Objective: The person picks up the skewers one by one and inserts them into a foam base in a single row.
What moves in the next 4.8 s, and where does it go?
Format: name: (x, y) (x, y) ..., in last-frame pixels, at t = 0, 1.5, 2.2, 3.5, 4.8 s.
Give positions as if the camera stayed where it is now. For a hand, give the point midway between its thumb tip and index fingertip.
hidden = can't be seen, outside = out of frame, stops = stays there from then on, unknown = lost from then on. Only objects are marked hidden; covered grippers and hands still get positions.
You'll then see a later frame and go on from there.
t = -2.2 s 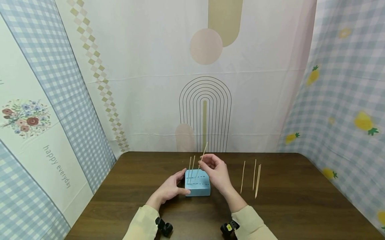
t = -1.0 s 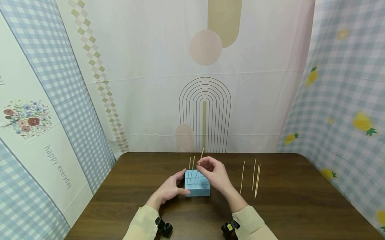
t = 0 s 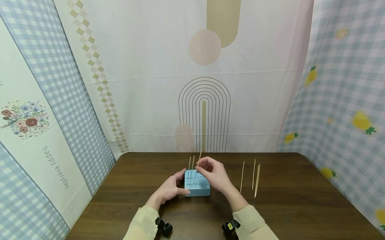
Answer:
right hand: (198, 167) (195, 174) (196, 173) (220, 170) (259, 176)

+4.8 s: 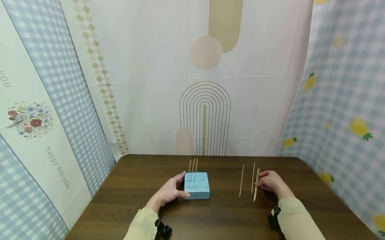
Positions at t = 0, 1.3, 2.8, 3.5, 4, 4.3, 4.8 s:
thin wooden skewer: (257, 184) (259, 187) (227, 170) (212, 161) (207, 162) (206, 162) (203, 165)
right hand: (258, 180) (262, 183) (228, 164) (211, 159) (206, 161) (204, 162) (202, 164)

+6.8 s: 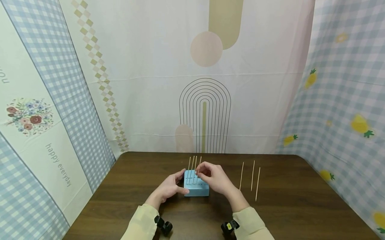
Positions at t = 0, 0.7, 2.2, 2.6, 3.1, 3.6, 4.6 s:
right hand: (199, 174) (199, 174) (205, 172) (208, 172) (219, 174) (233, 173) (259, 176)

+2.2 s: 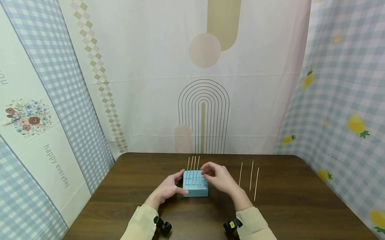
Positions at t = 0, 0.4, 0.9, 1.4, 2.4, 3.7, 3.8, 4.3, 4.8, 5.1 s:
right hand: (204, 173) (207, 172) (217, 175) (231, 174) (258, 177) (258, 180) (258, 180) (258, 181) (260, 178) (263, 176)

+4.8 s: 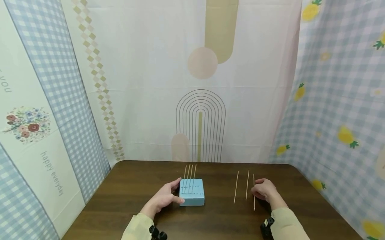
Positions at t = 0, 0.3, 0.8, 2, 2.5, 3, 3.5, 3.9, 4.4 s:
thin wooden skewer: (254, 192) (256, 190) (245, 181) (212, 174) (208, 172) (207, 171) (206, 170) stops
right hand: (256, 187) (259, 184) (247, 174) (215, 168) (210, 167) (208, 168) (206, 167) (205, 168) (204, 169)

